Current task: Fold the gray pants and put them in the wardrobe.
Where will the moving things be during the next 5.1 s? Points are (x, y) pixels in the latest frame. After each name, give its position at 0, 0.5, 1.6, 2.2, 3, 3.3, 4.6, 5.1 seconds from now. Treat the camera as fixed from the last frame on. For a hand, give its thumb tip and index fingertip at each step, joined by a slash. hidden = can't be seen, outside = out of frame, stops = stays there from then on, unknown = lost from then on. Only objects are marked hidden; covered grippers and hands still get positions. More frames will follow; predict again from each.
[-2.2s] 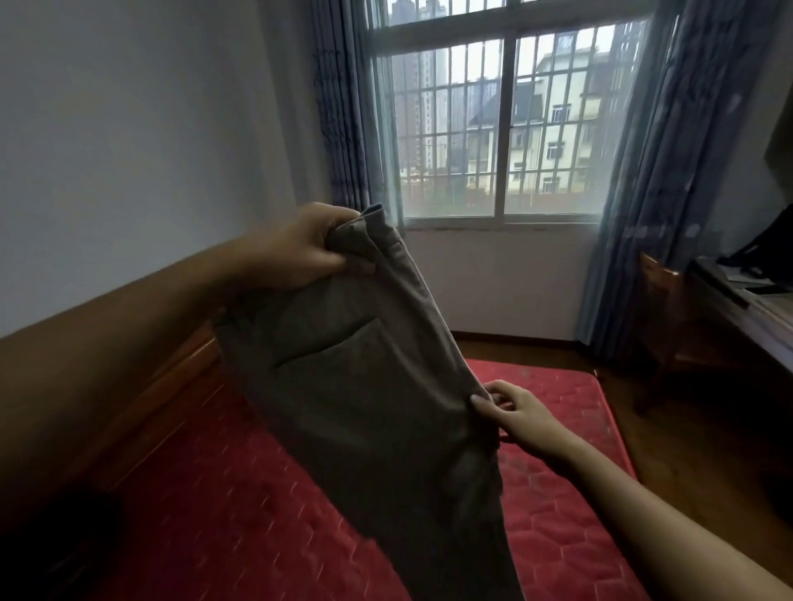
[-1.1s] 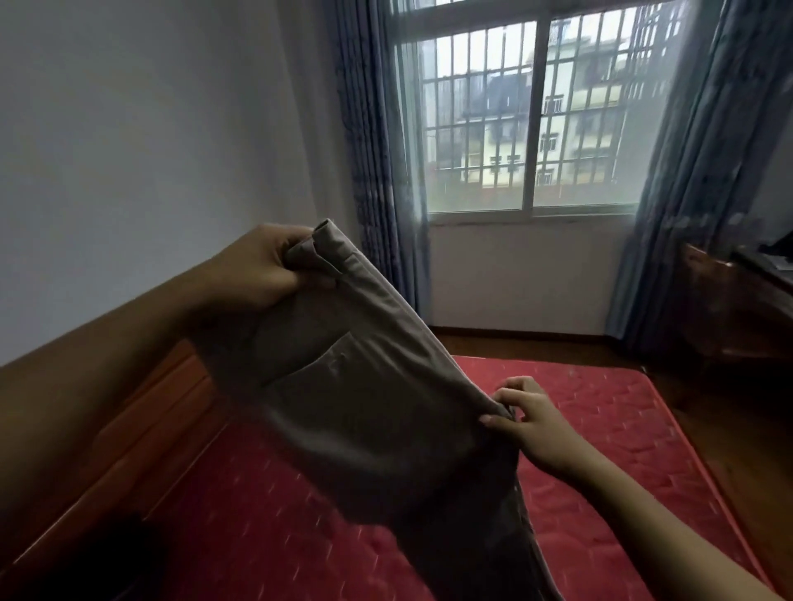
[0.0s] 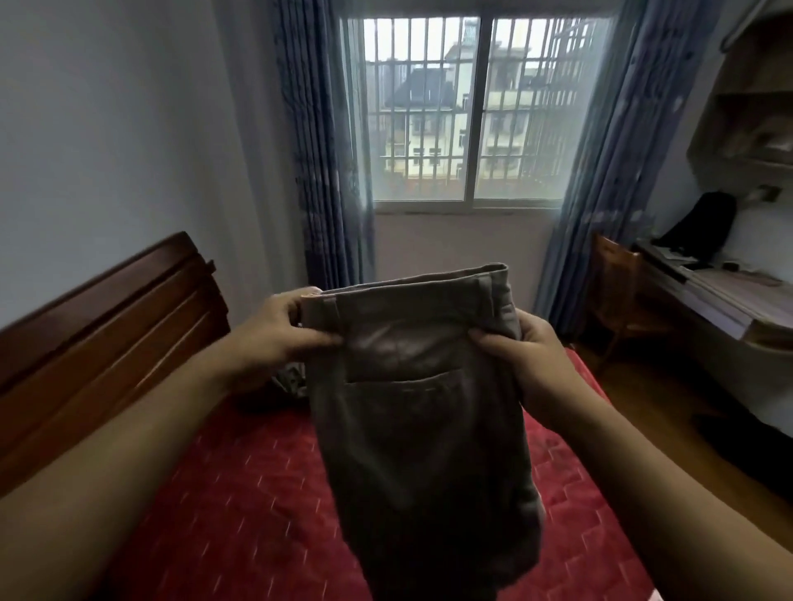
gray pants: (424, 440) (467, 465) (474, 513) (451, 449) (448, 502) (447, 512) (457, 555) (456, 568)
left hand: (345, 351)/(340, 320) (412, 351)/(413, 342) (432, 462)/(437, 455) (419, 434)/(411, 420) outside outside outside outside
right hand: (471, 334)/(466, 320) (524, 378)/(518, 352) (508, 468)/(501, 460) (478, 446)/(485, 442) (484, 598)/(482, 592) outside outside outside

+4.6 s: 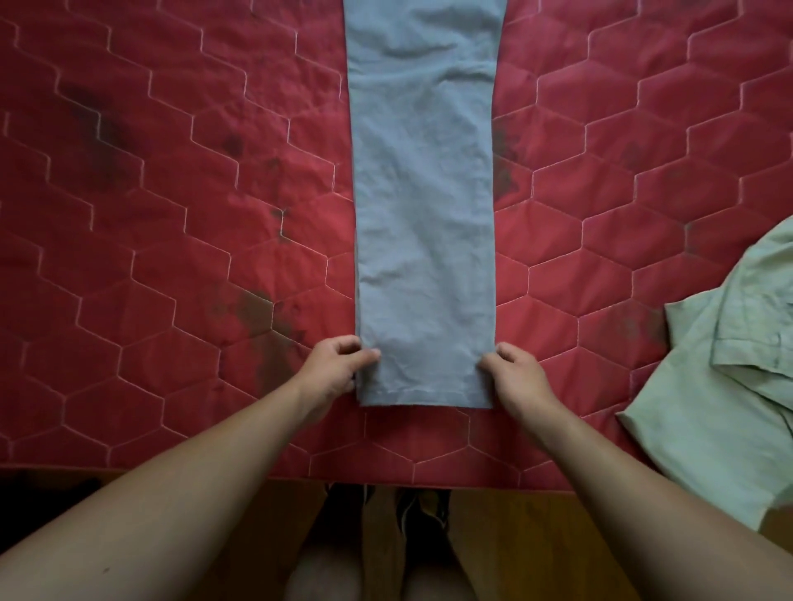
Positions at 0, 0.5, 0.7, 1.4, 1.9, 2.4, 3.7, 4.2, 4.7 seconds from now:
gray pants: (424, 161) (421, 184) (421, 189) (419, 189) (419, 189) (417, 166) (418, 67) (420, 142) (422, 190)
left hand: (380, 355)/(383, 355) (366, 375)/(363, 376) (367, 355)/(352, 321) (350, 376)/(360, 356) (399, 287)/(392, 239) (379, 385)/(393, 363) (362, 212)/(357, 210) (361, 309)/(361, 308) (371, 289)/(373, 287)
right hand: (481, 362)/(481, 371) (463, 383)/(460, 387) (465, 356)/(486, 340) (464, 385)/(457, 361) (416, 278)/(431, 230) (462, 387)/(448, 368) (456, 198)/(474, 202) (464, 273)/(465, 285) (459, 265)/(459, 280)

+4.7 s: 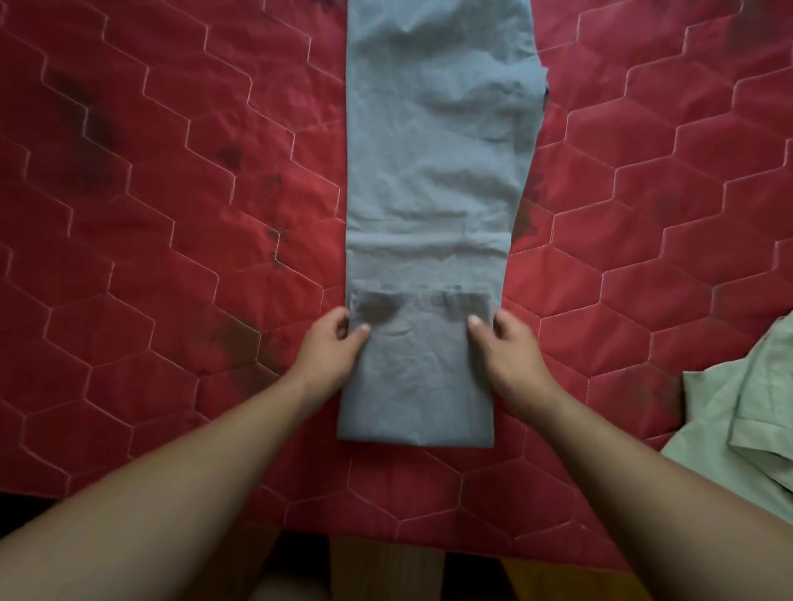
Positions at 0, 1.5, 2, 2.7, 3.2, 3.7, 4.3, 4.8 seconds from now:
gray pants: (431, 217) (441, 181) (441, 181) (441, 181) (438, 197) (436, 183) (436, 119) (434, 114)
left hand: (368, 329)/(370, 326) (408, 143)/(392, 100) (418, 63)/(405, 20) (405, 149)/(395, 99) (383, 283)/(372, 264) (356, 291)/(359, 274) (371, 164)/(353, 140) (361, 242)/(359, 226)
right hand: (466, 313)/(464, 327) (431, 136)/(451, 87) (428, 56)/(444, 9) (439, 179)/(448, 135) (445, 283)/(461, 271) (472, 286)/(472, 280) (458, 186)/(479, 178) (460, 259)/(484, 245)

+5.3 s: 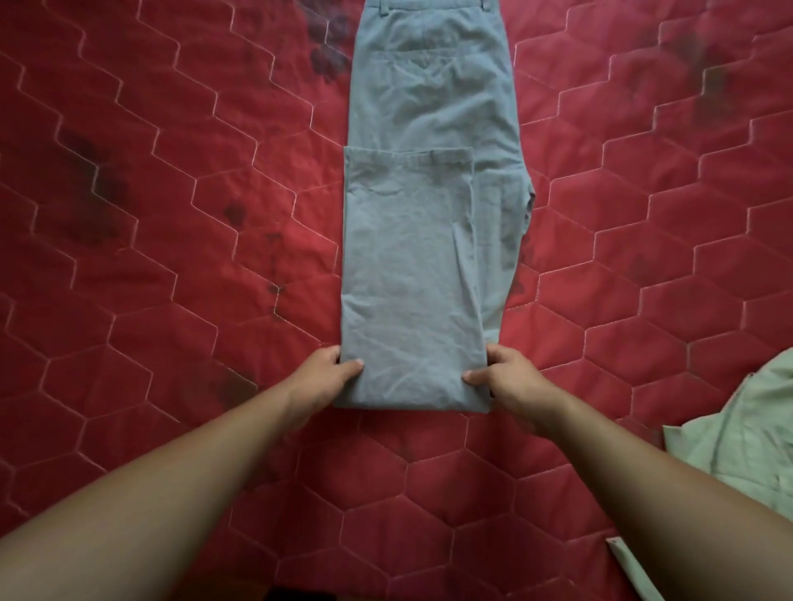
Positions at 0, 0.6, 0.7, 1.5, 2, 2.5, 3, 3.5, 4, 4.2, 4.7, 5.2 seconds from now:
gray pants: (429, 211) (424, 248) (425, 248) (425, 227) (430, 229) (430, 229) (430, 229) (431, 231) (432, 279) (432, 290) (427, 293) (428, 286)
left hand: (359, 363)/(369, 356) (360, 276)/(365, 273) (361, 266)/(366, 260) (367, 148)/(351, 114) (407, 188)/(403, 145) (405, 162)/(394, 109) (364, 332)/(338, 287) (367, 361)/(363, 348) (360, 429)/(359, 417) (364, 421)/(361, 410) (365, 241)/(349, 218) (371, 214)/(363, 195)
right hand: (466, 384)/(456, 364) (445, 282)/(452, 276) (446, 277)/(450, 269) (464, 143)/(482, 113) (428, 191)/(442, 151) (441, 156)/(463, 109) (460, 327)/(484, 287) (448, 375)/(467, 360) (458, 447)/(446, 421) (456, 448)/(445, 432) (451, 250)/(452, 241) (453, 227)/(447, 212)

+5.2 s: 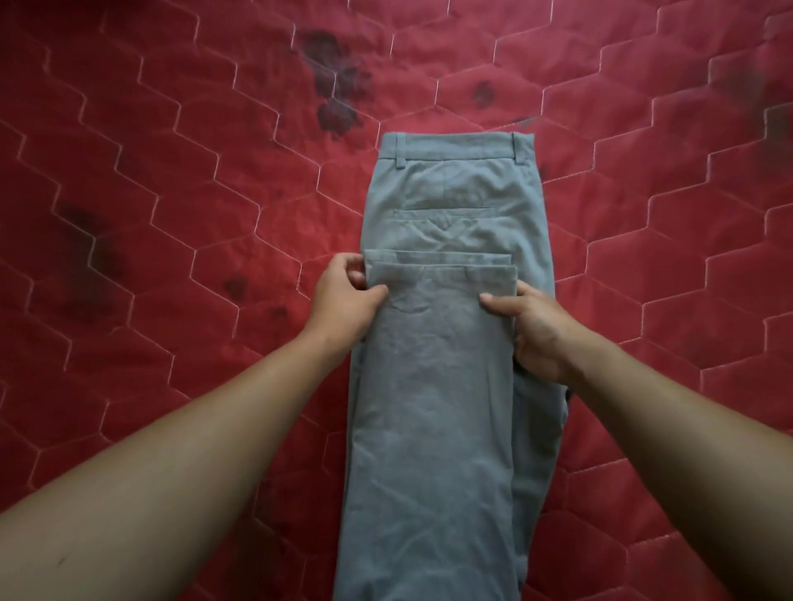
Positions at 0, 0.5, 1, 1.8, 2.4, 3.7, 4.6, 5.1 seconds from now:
gray pants: (449, 372) (454, 344) (453, 337) (453, 341) (453, 341) (458, 277) (456, 237) (455, 229)
left hand: (383, 288)/(375, 267) (389, 176)/(386, 172) (395, 175)/(384, 123) (405, 375)/(414, 329) (379, 480)/(387, 426) (395, 377)/(400, 341) (432, 200)/(425, 140) (441, 202)/(436, 148)
right hand: (477, 304)/(469, 284) (491, 179)/(484, 180) (494, 170)/(524, 133) (481, 358)/(494, 302) (487, 501)/(497, 436) (543, 276)/(544, 292) (470, 201)/(478, 152) (459, 200)/(481, 146)

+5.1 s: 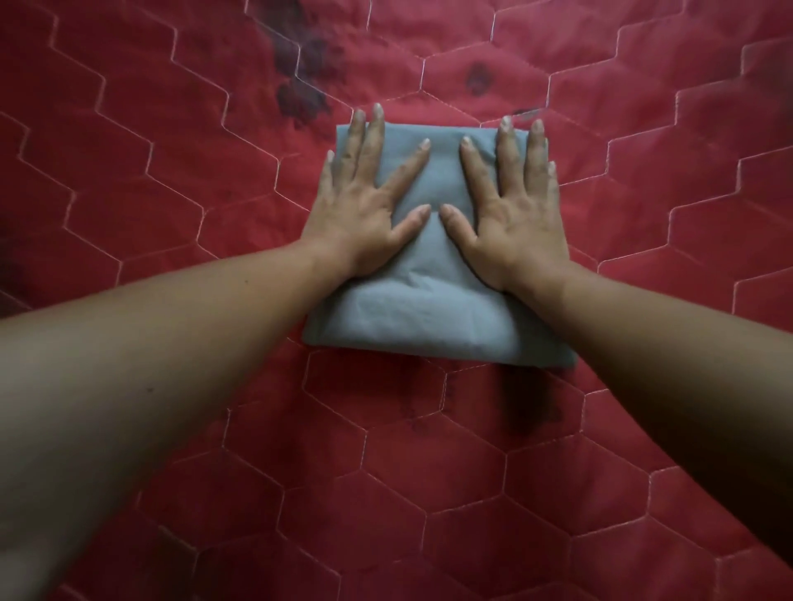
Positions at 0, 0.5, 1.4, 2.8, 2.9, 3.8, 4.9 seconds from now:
gray pants: (442, 242) (440, 249) (414, 482) (455, 435) (469, 404) (443, 404) (443, 404)
left hand: (425, 208)/(420, 142) (357, 320)/(340, 277) (370, 488)/(367, 412) (298, 491)/(281, 447) (295, 513)/(302, 476) (399, 420)/(394, 348) (395, 449)/(386, 377)
right hand: (447, 206)/(474, 141) (485, 322)/(526, 269) (437, 497)/(454, 422) (605, 482)/(613, 396) (589, 529)/(587, 471) (418, 434)/(447, 361) (452, 449)/(488, 379)

